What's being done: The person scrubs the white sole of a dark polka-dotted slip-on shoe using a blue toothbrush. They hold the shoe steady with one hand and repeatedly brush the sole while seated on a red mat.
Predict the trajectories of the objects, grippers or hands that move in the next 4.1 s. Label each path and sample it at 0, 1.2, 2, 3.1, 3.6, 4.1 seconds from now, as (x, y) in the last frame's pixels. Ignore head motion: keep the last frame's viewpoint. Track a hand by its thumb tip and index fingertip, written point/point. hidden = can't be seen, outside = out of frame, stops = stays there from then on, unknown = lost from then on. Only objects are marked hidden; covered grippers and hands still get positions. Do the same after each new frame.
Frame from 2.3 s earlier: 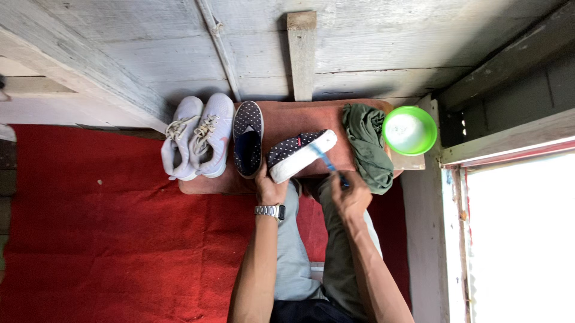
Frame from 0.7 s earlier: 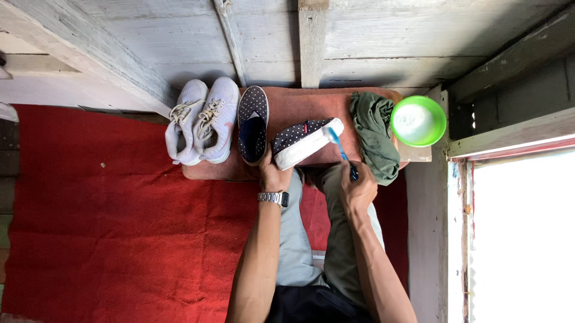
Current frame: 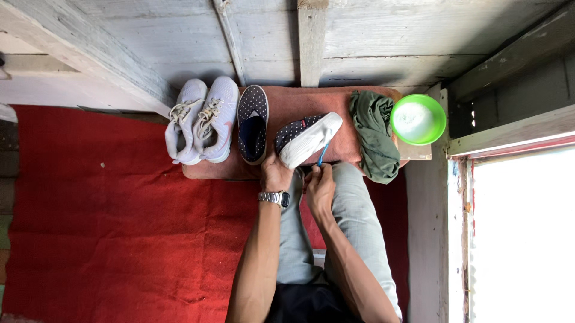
blue toothbrush: (320, 161) (319, 167) (302, 181) (319, 167) (329, 162) (340, 156)
right hand: (319, 166)/(313, 169) (325, 180)/(327, 177) (311, 195)/(310, 196) (323, 180)/(325, 181) (333, 172)/(335, 172) (345, 168)/(346, 170)

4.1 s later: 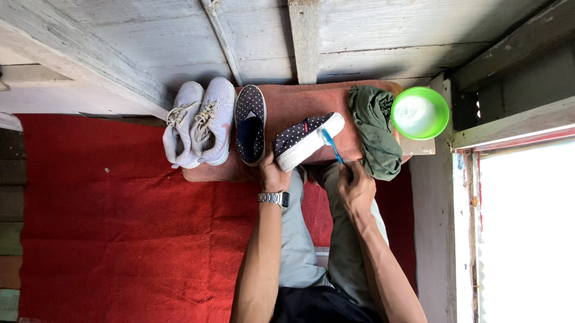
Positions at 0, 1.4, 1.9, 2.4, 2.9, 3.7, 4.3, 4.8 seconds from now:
blue toothbrush: (338, 155) (323, 161) (334, 154) (343, 152) (350, 148) (340, 148) (339, 148) (351, 142)
right hand: (343, 167)/(345, 169) (330, 171)/(333, 172) (338, 165)/(343, 168) (347, 162)/(350, 163) (352, 158)/(355, 157) (343, 156)/(347, 155) (343, 155)/(346, 153) (355, 152)/(356, 150)

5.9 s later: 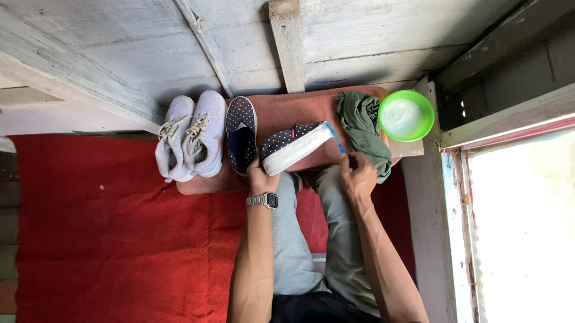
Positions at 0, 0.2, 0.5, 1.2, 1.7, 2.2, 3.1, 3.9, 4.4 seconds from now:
blue toothbrush: (341, 147) (340, 146) (339, 146) (344, 145) (338, 145) (343, 143) (343, 144) (333, 155) (319, 163)
right hand: (344, 156)/(347, 156) (345, 156)/(346, 155) (345, 155)/(347, 155) (348, 151)/(348, 153) (343, 154)/(345, 152) (347, 150)/(348, 152) (346, 154)/(349, 153) (337, 163)/(340, 164) (324, 175)/(327, 175)

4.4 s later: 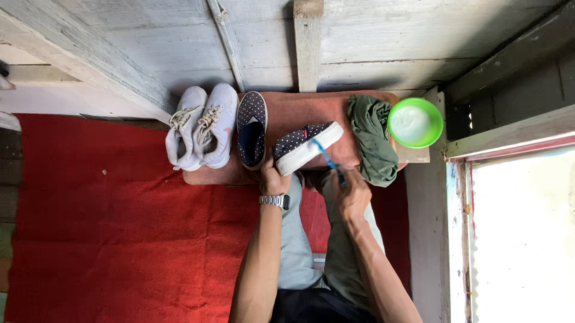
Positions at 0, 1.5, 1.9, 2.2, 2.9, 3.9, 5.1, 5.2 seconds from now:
blue toothbrush: (329, 161) (322, 171) (311, 177) (314, 174) (321, 175) (324, 170) (332, 161) (328, 167)
right hand: (333, 173)/(336, 174) (325, 183)/(329, 183) (313, 188)/(315, 190) (318, 187)/(322, 191) (327, 185)/(329, 188) (327, 179)/(328, 178) (334, 170)/(337, 168) (331, 173)/(333, 173)

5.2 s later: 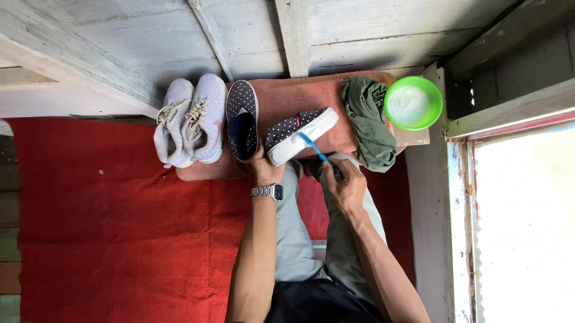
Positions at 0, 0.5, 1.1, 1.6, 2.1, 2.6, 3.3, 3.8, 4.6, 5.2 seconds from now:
blue toothbrush: (322, 156) (419, 119) (410, 118) (426, 123) (417, 137) (321, 159) (327, 156) (326, 153) (318, 151) (286, 165)
right hand: (325, 163)/(327, 163) (421, 131)/(424, 132) (413, 126)/(417, 126) (431, 138)/(435, 134) (418, 155)/(423, 150) (327, 170)/(329, 167) (330, 165)/(331, 163) (333, 163)/(333, 161) (315, 161)/(310, 161) (287, 175)/(285, 173)

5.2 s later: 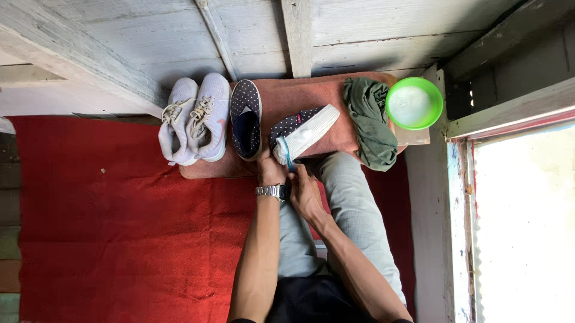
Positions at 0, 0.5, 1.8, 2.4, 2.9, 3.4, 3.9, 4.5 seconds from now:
blue toothbrush: (290, 163) (322, 152) (346, 137) (348, 134) (343, 136) (350, 132) (347, 134) (345, 134)
left hand: (271, 140)/(280, 137) (266, 136)/(270, 131) (265, 132)/(270, 126) stops
right hand: (291, 173)/(290, 171) (331, 159)/(333, 163) (351, 148)/(353, 147) (355, 143)/(352, 142) (349, 143)/(348, 142) stops

